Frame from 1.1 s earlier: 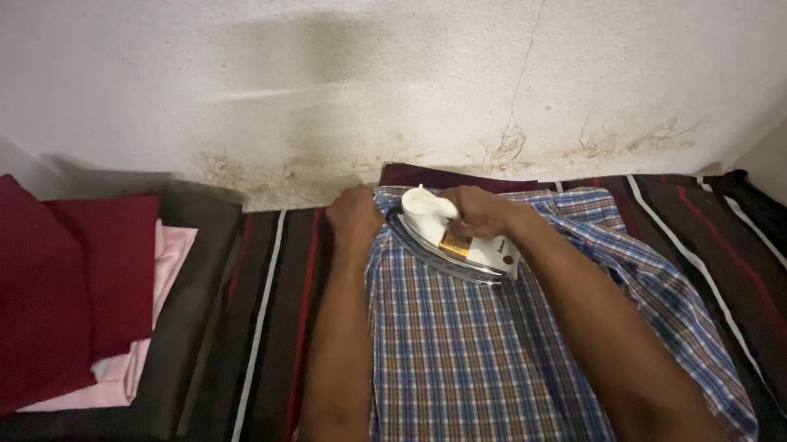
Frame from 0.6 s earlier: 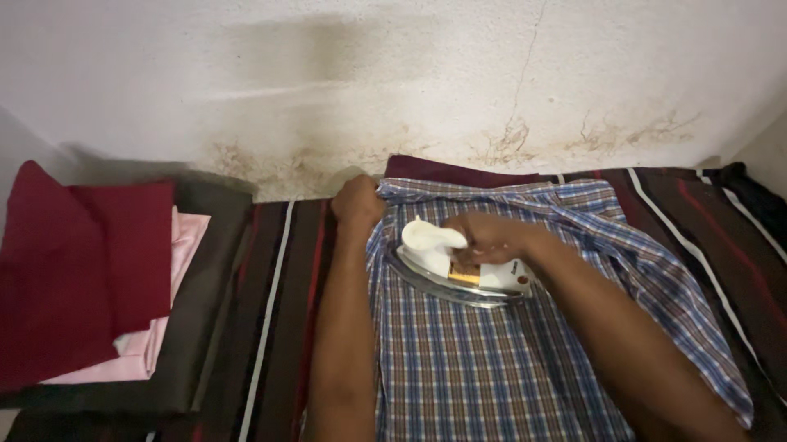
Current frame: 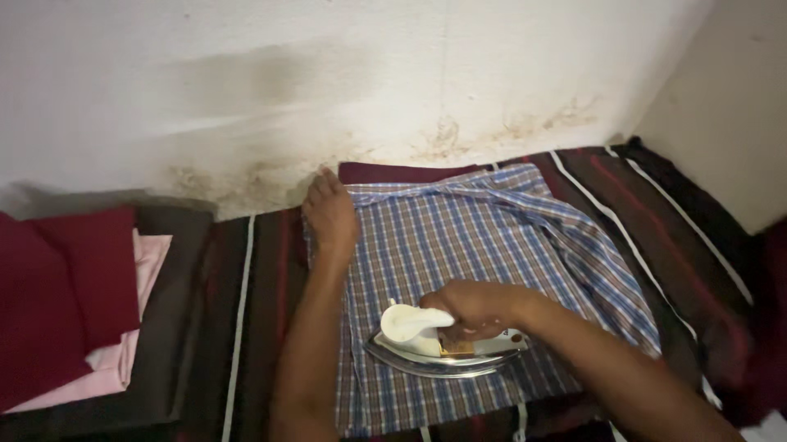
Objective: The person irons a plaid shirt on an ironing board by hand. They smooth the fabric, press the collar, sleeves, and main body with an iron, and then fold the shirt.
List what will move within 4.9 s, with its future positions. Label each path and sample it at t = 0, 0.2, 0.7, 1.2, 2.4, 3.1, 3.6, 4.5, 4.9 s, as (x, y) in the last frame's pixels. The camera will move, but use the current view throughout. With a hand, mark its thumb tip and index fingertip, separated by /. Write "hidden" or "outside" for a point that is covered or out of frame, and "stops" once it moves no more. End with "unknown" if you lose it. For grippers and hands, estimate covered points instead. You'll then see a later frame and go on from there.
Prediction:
white clothes iron: (445, 344) (467, 362) (547, 329) (532, 241) outside (661, 206) (681, 217) stops
blue plaid shirt: (467, 282) (467, 282) (467, 282) (467, 282) (467, 282) (467, 282) (456, 305) (481, 273) (483, 276)
left hand: (347, 208)/(327, 169) (385, 231)/(382, 203) (424, 332)/(404, 284) (427, 398)/(412, 340) (435, 398)/(419, 337) (424, 409)/(405, 348) (313, 379)/(269, 376) (343, 289)/(336, 269) (327, 242)/(316, 222)
right hand: (446, 337)/(431, 329) (458, 353)/(449, 339) (531, 306)/(534, 278) (514, 211)/(534, 202) (769, 377)/outside (645, 185)/(685, 177) (545, 321)/(561, 287) (500, 317)/(498, 304) (478, 369)/(496, 317)

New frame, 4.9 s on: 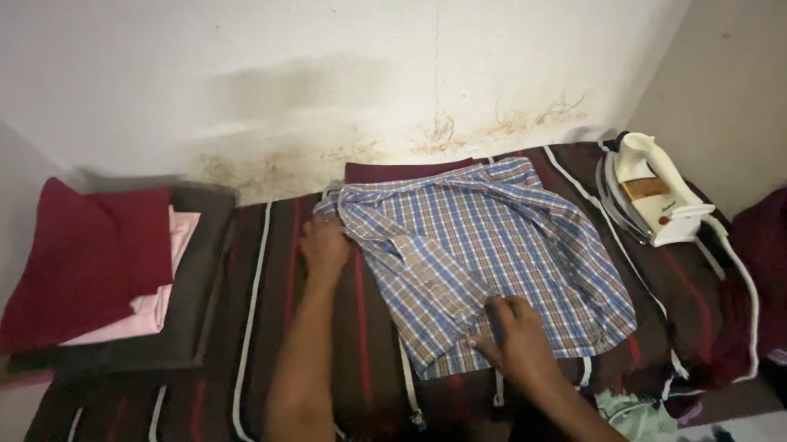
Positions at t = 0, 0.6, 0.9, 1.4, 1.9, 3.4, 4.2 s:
blue plaid shirt: (480, 260) (478, 263) (476, 263) (475, 274) (412, 303) (352, 362) (365, 363)
left hand: (340, 231)/(329, 213) (317, 240)/(314, 226) (307, 235)/(306, 228) (370, 262)/(371, 230) (215, 277)/(217, 268) (358, 291)/(352, 277) (393, 305)/(383, 266)
right hand: (471, 340)/(489, 295) (448, 333)/(458, 311) (459, 312)/(456, 306) (502, 419)/(489, 393) (572, 314)/(606, 292) outside/(417, 437) (438, 269)/(437, 261)

